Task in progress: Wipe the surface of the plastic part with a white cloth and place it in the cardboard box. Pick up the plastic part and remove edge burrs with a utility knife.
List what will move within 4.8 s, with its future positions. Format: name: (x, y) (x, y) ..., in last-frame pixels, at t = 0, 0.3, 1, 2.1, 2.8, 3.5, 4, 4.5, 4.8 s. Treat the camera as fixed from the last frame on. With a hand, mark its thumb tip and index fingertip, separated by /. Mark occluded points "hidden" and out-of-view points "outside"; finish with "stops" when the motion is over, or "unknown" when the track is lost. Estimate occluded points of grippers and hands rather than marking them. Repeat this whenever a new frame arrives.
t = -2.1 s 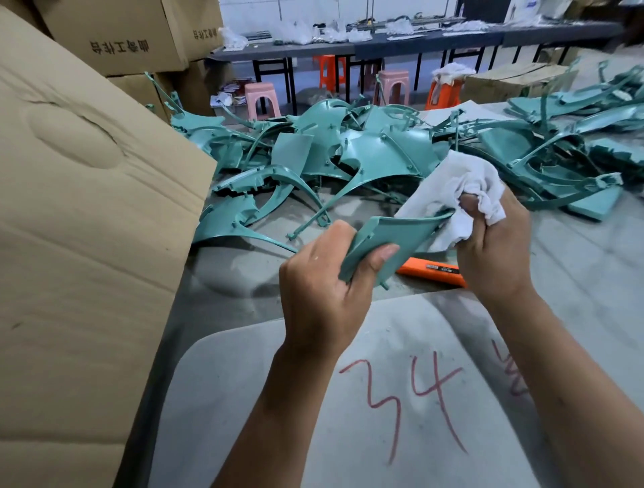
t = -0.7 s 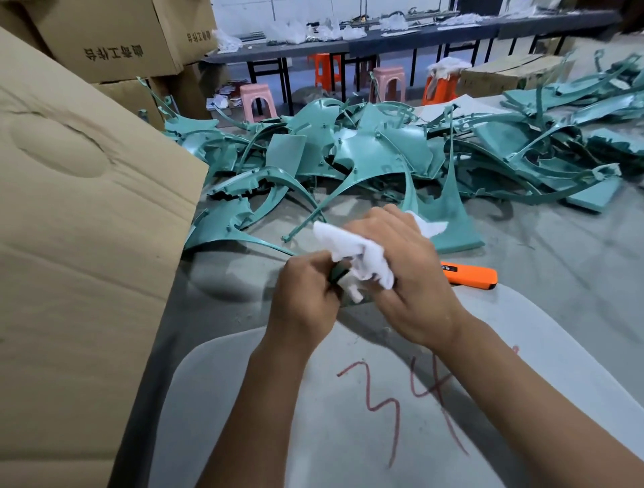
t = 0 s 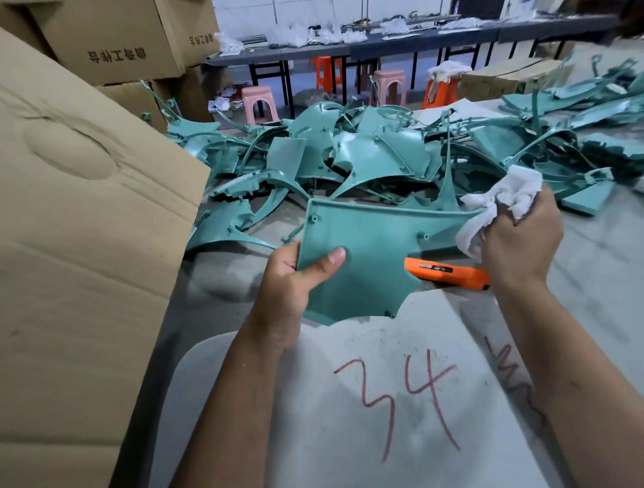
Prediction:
teal plastic part: (362, 257) (356, 229) (317, 223) (314, 230) (369, 160) hidden outside hidden hidden
white cloth: (503, 201) (442, 212) (386, 223) (421, 214) (425, 388) stops
orange utility knife: (445, 273) (445, 273) (445, 273) (445, 273) (445, 273) hidden hidden (414, 263) (414, 221)
left hand: (339, 254)/(348, 243) (330, 233)/(334, 230) (267, 239)/(286, 268) (273, 222)/(286, 215) (336, 170)/(343, 169) outside (19, 71)/(12, 49) (323, 252)/(337, 238) (262, 241)/(257, 230)
right hand: (504, 207)/(505, 200) (452, 197)/(437, 193) (357, 251)/(362, 230) (414, 213)/(418, 197) (427, 188)/(414, 216) outside (102, 215)/(85, 218) (403, 277)/(415, 262) (397, 230)/(413, 227)

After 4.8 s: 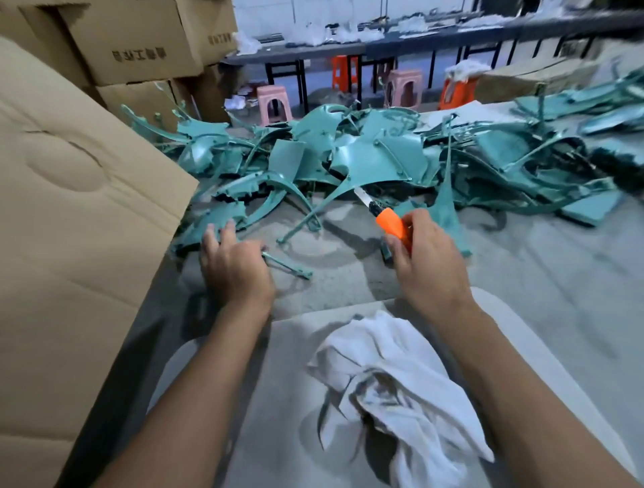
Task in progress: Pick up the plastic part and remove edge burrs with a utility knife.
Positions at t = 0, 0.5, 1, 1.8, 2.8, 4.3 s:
orange utility knife: (394, 227) (412, 251) (434, 228) (404, 252) (382, 237) (370, 248)
teal plastic part: (209, 225) (406, 201) (336, 235) (352, 199) (294, 234) (276, 231)
left hand: (256, 242)/(252, 231) (396, 230)/(404, 206) (262, 229)/(265, 231) (312, 234)/(310, 228) (306, 238)/(300, 234) (286, 238)/(278, 215)
right hand: (385, 235)/(401, 233) (429, 198)/(379, 216) (388, 222)/(413, 195) (372, 237)/(391, 248) (373, 232)/(391, 259) (357, 246)/(376, 277)

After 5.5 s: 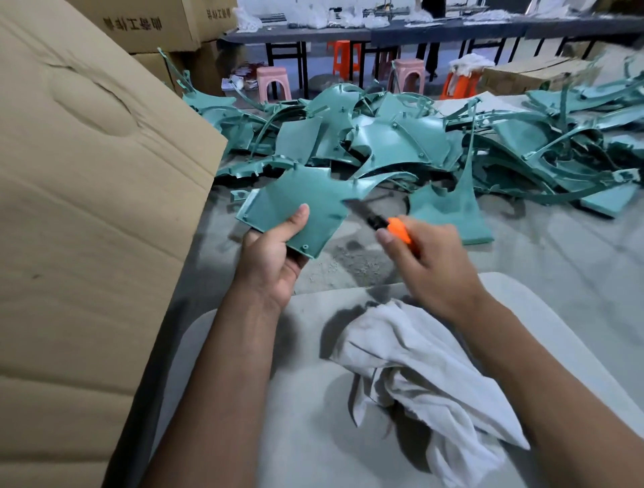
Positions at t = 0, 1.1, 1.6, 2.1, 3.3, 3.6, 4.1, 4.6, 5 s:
orange utility knife: (396, 231) (414, 224) (445, 232) (431, 211) (499, 209) (468, 211) (436, 231) (414, 242) (392, 254)
teal plastic part: (302, 206) (318, 231) (321, 252) (308, 210) (308, 185) (314, 225) (318, 245) (313, 243) (320, 252)
left hand: (310, 211)/(300, 197) (309, 258)/(312, 228) (290, 236)/(306, 238) (290, 210)/(290, 212) (284, 195)/(296, 189) (301, 234)/(297, 201) (293, 249)/(311, 240) (290, 240)/(310, 235) (295, 239)/(307, 243)
right hand: (377, 228)/(395, 259) (408, 224)/(411, 233) (446, 232)/(443, 220) (422, 214)/(424, 210) (492, 203)/(500, 225) (466, 210)/(472, 213) (442, 235)/(435, 220) (407, 245)/(402, 239) (389, 255)/(385, 253)

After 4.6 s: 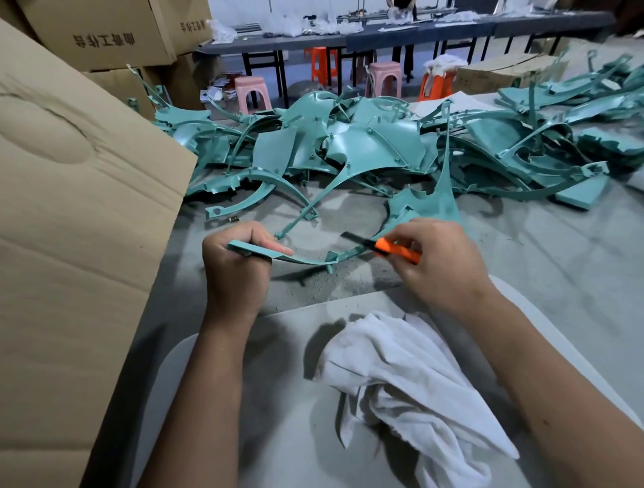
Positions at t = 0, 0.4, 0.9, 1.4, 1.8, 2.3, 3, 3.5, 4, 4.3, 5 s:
orange utility knife: (394, 250) (373, 263) (364, 268) (366, 270) (368, 267) (373, 266) (365, 265) (405, 220) (425, 217) (423, 219) (416, 227)
teal plastic part: (292, 258) (300, 267) (295, 273) (293, 273) (295, 273) (289, 272) (290, 274) (284, 260) (302, 263) (309, 264) (296, 257)
left hand: (268, 256)/(288, 251) (273, 255)/(284, 259) (273, 256)/(274, 268) (273, 261)/(274, 268) (272, 263)/(275, 270) (269, 264)/(275, 256) (269, 265)/(273, 264) (255, 251)/(266, 252) (265, 252)/(280, 261) (279, 255)/(290, 261) (260, 254)/(278, 255)
right hand: (388, 252)/(383, 246) (371, 264)/(367, 262) (356, 267)/(358, 270) (370, 277)/(358, 272) (369, 271)/(355, 261) (374, 272)/(358, 260) (366, 266)/(351, 256) (405, 220)/(397, 207) (442, 232)/(425, 199) (443, 236)/(423, 202) (433, 241)/(410, 211)

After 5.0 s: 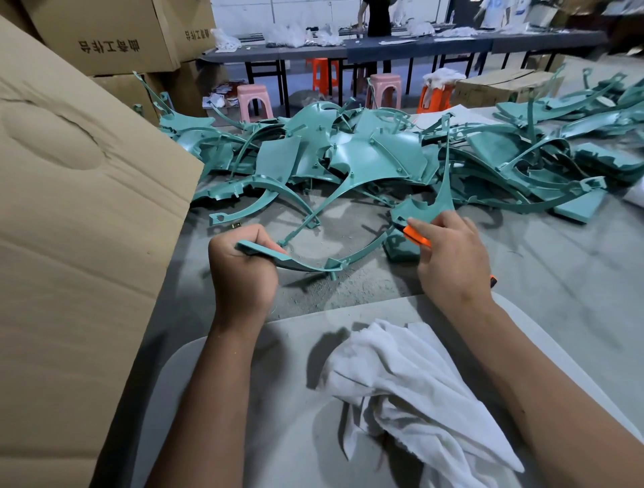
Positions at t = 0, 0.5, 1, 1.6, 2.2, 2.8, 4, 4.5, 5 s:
orange utility knife: (418, 236) (408, 255) (376, 267) (376, 266) (380, 278) (388, 256) (389, 251) (378, 259) (385, 253)
teal plastic part: (300, 265) (317, 273) (302, 275) (297, 274) (291, 275) (306, 274) (306, 264) stops
left hand: (264, 262)/(282, 262) (286, 259)/(296, 267) (285, 267)/(280, 275) (279, 278)/(273, 277) (261, 275)/(269, 277) (284, 282)/(292, 248) (283, 275)/(285, 258) stops
right hand: (435, 251)/(412, 221) (423, 268)/(397, 243) (388, 274)/(358, 252) (381, 272)/(355, 254) (388, 281)/(358, 267) (396, 261)/(373, 238) (381, 250)/(375, 250) (373, 255)/(365, 256) (379, 250)/(376, 253)

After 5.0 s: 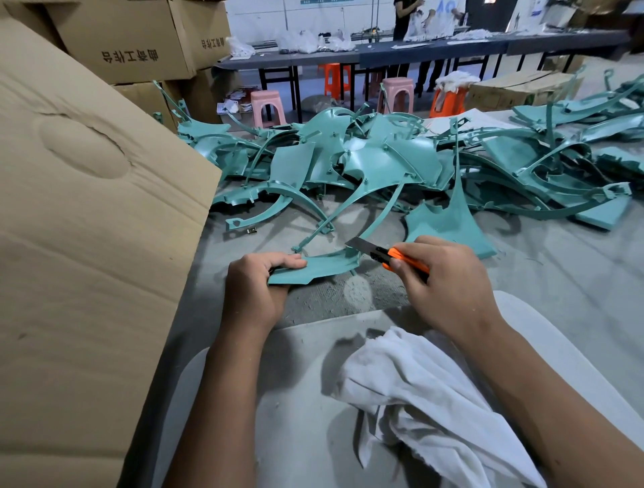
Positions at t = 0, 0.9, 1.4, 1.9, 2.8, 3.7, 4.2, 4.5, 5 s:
orange utility knife: (401, 260) (419, 239) (391, 247) (392, 246) (432, 230) (444, 249) (470, 244) (490, 229) (403, 248)
teal plastic part: (320, 267) (337, 248) (340, 247) (341, 250) (354, 245) (381, 197) (381, 242) (392, 239) (331, 208)
left hand: (301, 280)/(302, 262) (320, 256)/(319, 255) (339, 252)/(331, 269) (340, 253)/(332, 269) (342, 254)/(339, 269) (383, 240)/(382, 211) (326, 226)/(340, 221) (350, 262)/(353, 245) (335, 228)/(334, 228)
right hand: (394, 256)/(391, 260) (410, 236)/(412, 235) (386, 247)/(385, 248) (387, 243)/(386, 243) (431, 225)/(429, 228) (403, 236)/(424, 252) (430, 228)/(432, 226) (447, 214)/(454, 213) (388, 244)/(408, 266)

